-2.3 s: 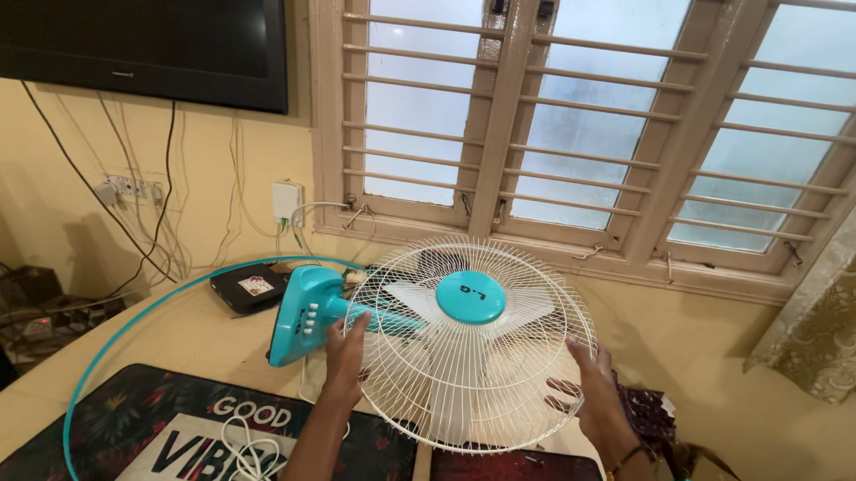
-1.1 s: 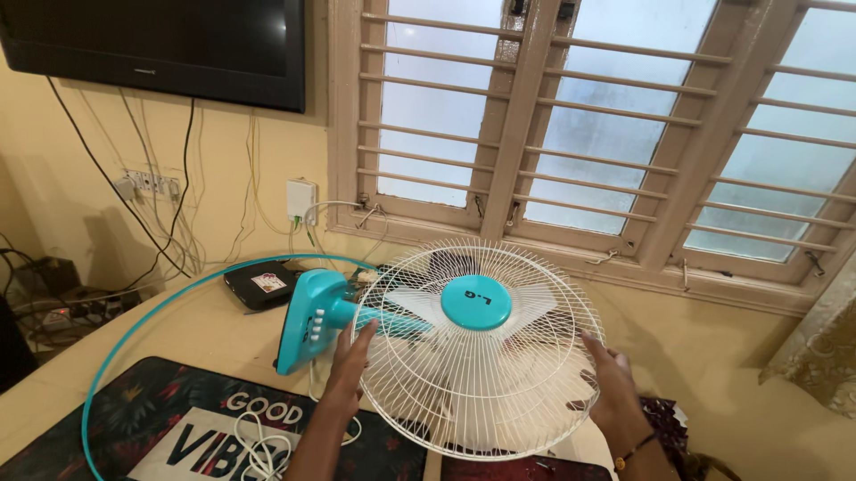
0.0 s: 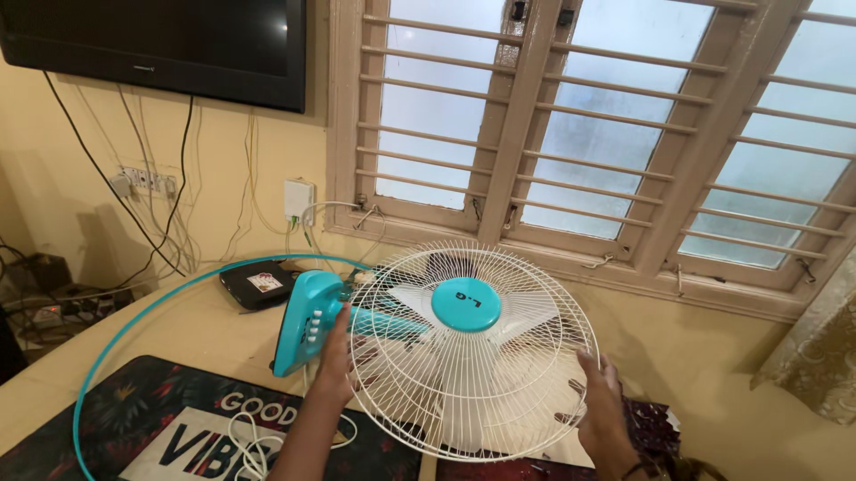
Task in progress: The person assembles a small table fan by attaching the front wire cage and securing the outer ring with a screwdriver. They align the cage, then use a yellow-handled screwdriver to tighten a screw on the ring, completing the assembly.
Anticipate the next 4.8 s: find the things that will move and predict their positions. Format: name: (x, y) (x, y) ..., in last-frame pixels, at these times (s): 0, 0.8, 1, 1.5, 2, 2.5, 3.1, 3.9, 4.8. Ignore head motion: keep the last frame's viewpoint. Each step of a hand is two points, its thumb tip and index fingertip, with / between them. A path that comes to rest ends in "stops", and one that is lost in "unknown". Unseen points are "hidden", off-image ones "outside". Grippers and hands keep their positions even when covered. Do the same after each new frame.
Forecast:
teal table fan: (409, 331) (413, 327) (413, 327) (408, 336) (411, 340) (412, 343) (412, 342) (430, 343) (412, 343)
white front wire cage: (471, 342) (481, 327) (477, 327) (478, 323) (472, 312) (469, 310) (464, 307) (471, 306) (478, 310)
left hand: (346, 309)/(371, 324) (313, 318)/(301, 314) (303, 330)/(266, 323) (321, 328)/(296, 309) (319, 322)/(289, 295) (319, 305)/(288, 278) (319, 308)/(288, 274) (449, 370)/(437, 313) (383, 292)/(369, 280)
right hand: (584, 353)/(597, 355) (578, 352)/(583, 353) (577, 347)/(584, 354) (574, 344)/(584, 354) (571, 348)/(577, 361) (565, 347)/(573, 361) (570, 334)/(574, 343) (585, 330)/(582, 329) (549, 328)/(576, 317)

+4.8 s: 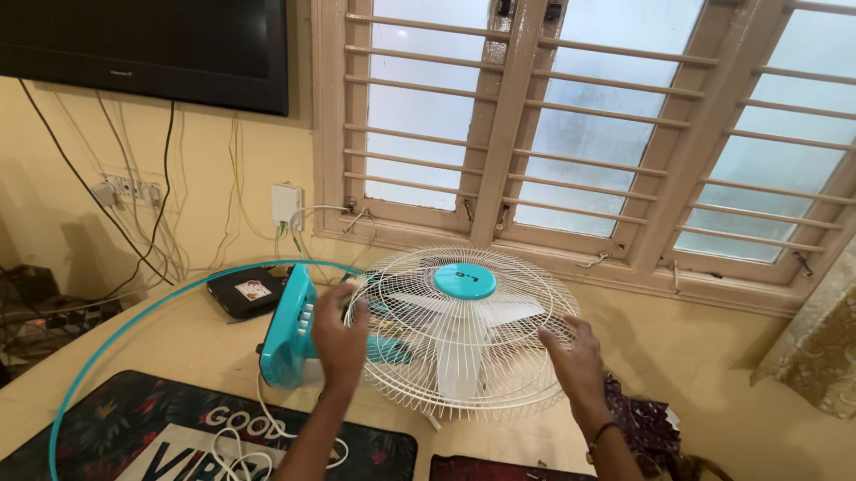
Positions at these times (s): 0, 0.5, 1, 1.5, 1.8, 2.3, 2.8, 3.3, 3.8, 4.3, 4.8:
white front wire cage: (464, 317) (467, 329) (470, 333) (472, 333) (471, 333) stops
teal plastic outer ring: (178, 291) (178, 291) (178, 291) (178, 291) (178, 291) (178, 291) (178, 291) (178, 291) (126, 313) (132, 316) (124, 297)
left hand: (368, 298)/(353, 286) (370, 301)/(364, 309) (365, 301)/(351, 307) (357, 287)/(356, 302) (336, 289)/(350, 303) (335, 293)/(345, 297) (329, 313)/(335, 309) (259, 396)/(260, 395) (181, 479)/(117, 474) outside outside
right hand: (540, 331)/(567, 319) (555, 339)/(595, 336) (579, 339)/(588, 333) (578, 345)/(592, 339) (583, 343)/(598, 338) (588, 344)/(601, 341) (560, 381)/(599, 360) (392, 438)/(389, 442) (363, 442)/(358, 423) (360, 443)/(357, 432) (372, 436)/(366, 434)

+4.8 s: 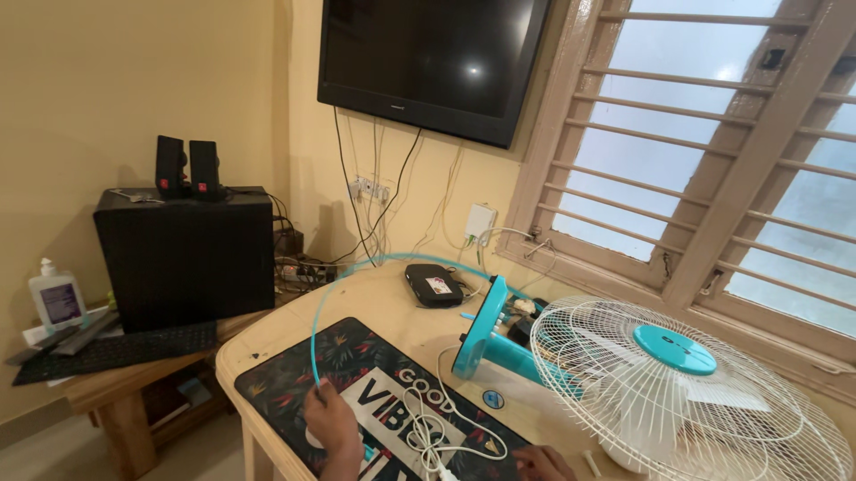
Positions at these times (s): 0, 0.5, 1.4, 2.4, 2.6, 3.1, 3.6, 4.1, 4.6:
teal plastic outer ring: (370, 261) (438, 245) (504, 257) (633, 323) (625, 308) (692, 303) (759, 292) (774, 281) (817, 272)
left hand: (322, 375)/(323, 378) (334, 350)/(339, 340) (473, 331)/(468, 318) (579, 424)/(589, 408) (588, 431)/(592, 407) (536, 386)/(532, 372) (506, 371)/(502, 363) (501, 357)/(498, 345) (509, 335)/(504, 313)
right hand: (520, 451)/(516, 446) (536, 455)/(531, 450) (603, 435)/(595, 423) (621, 395)/(622, 403) (626, 394)/(626, 399) (732, 424)/(722, 428) (799, 433)/(787, 435) (812, 436)/(798, 432) (839, 449)/(825, 442)

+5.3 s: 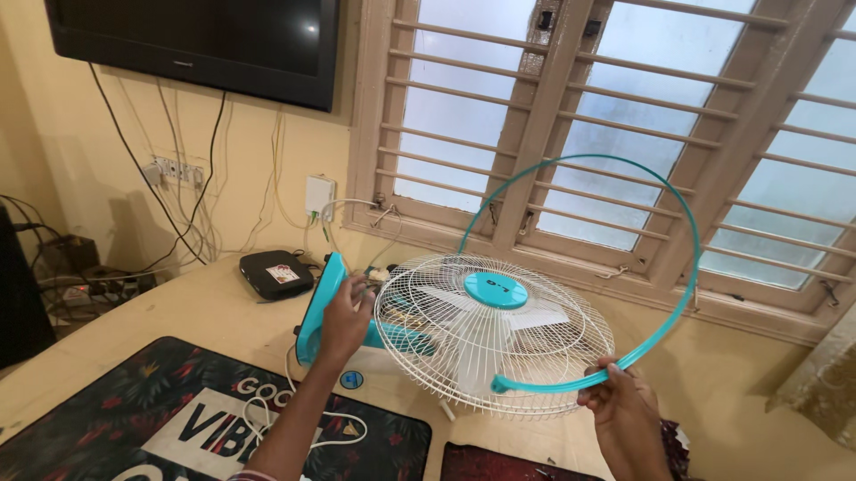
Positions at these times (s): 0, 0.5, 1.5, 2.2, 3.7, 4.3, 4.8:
teal plastic outer ring: (575, 273) (528, 271) (512, 259) (502, 306) (495, 362) (493, 365) (483, 363)
left hand: (372, 294)/(362, 276) (365, 300)/(356, 280) (355, 285)/(358, 308) (352, 303)/(348, 280) (327, 342)/(331, 329) (311, 356)/(317, 341) (311, 360)/(315, 343)
right hand: (615, 370)/(601, 366) (610, 369)/(595, 365) (610, 377)/(592, 371) (656, 386)/(664, 367) (668, 423)/(659, 403) (672, 429)/(666, 411) (644, 413)/(648, 402)

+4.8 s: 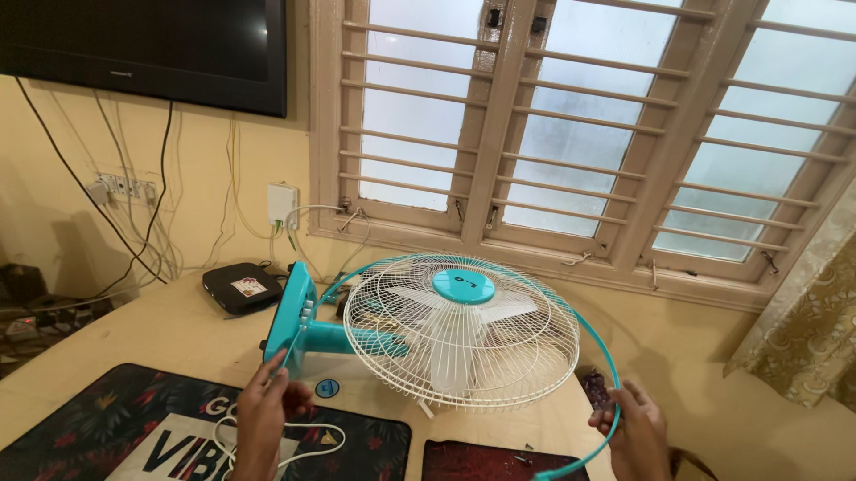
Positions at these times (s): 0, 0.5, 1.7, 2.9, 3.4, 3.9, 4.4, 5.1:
white front wire cage: (463, 322) (463, 322) (463, 322) (461, 319) (462, 317) (462, 322) (464, 329) (465, 352)
left hand: (283, 372)/(287, 354) (309, 373)/(315, 360) (320, 330)/(325, 327) (336, 305)/(340, 307) (339, 306)/(348, 294) (338, 306)/(350, 293) (338, 307)/(350, 298) (330, 325)/(340, 317)
right hand: (613, 391)/(617, 379) (606, 369)/(606, 377) (600, 356)/(603, 351) (580, 336)/(575, 331) (578, 335)/(577, 325) (574, 335)/(569, 330) (579, 347)/(575, 339) (593, 368)/(589, 348)

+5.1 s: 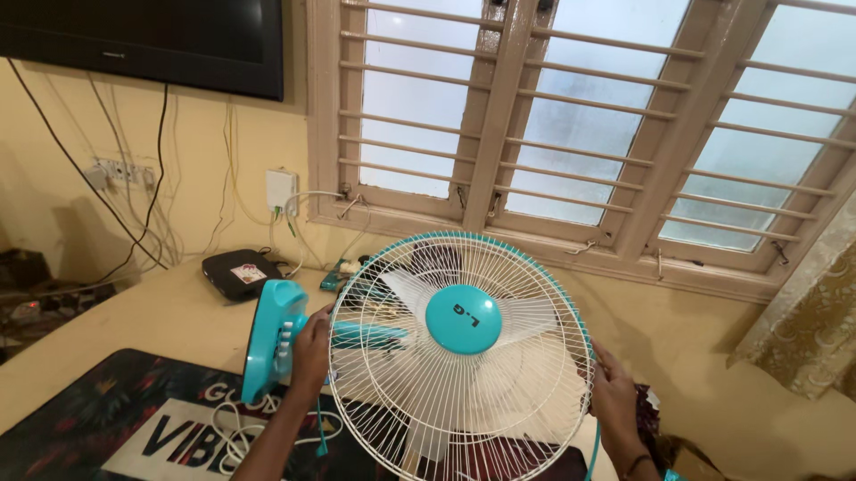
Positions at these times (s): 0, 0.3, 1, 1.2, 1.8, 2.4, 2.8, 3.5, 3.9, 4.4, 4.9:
white front wire cage: (461, 350) (457, 362) (457, 377) (458, 377) (455, 374) (458, 378) (458, 377) stops
teal plastic outer ring: (460, 358) (457, 368) (457, 378) (458, 376) (455, 374) (458, 379) (458, 379) (457, 379) (457, 379) (455, 385) (453, 387)
left hand: (324, 317)/(335, 308) (315, 333)/(326, 322) (309, 350)/(320, 342) (310, 352)/(322, 345) (306, 348)/(320, 362) (315, 351)/(316, 378) (314, 350)/(315, 383) (308, 355)/(314, 384) (312, 355)/(316, 384) stops
right hand: (594, 363)/(591, 342) (594, 380)/(594, 359) (594, 398)/(602, 375) (595, 396)/(599, 377) (592, 396)/(597, 379) (595, 405)/(598, 384) (599, 401)/(600, 383) (596, 393)/(599, 377) stops

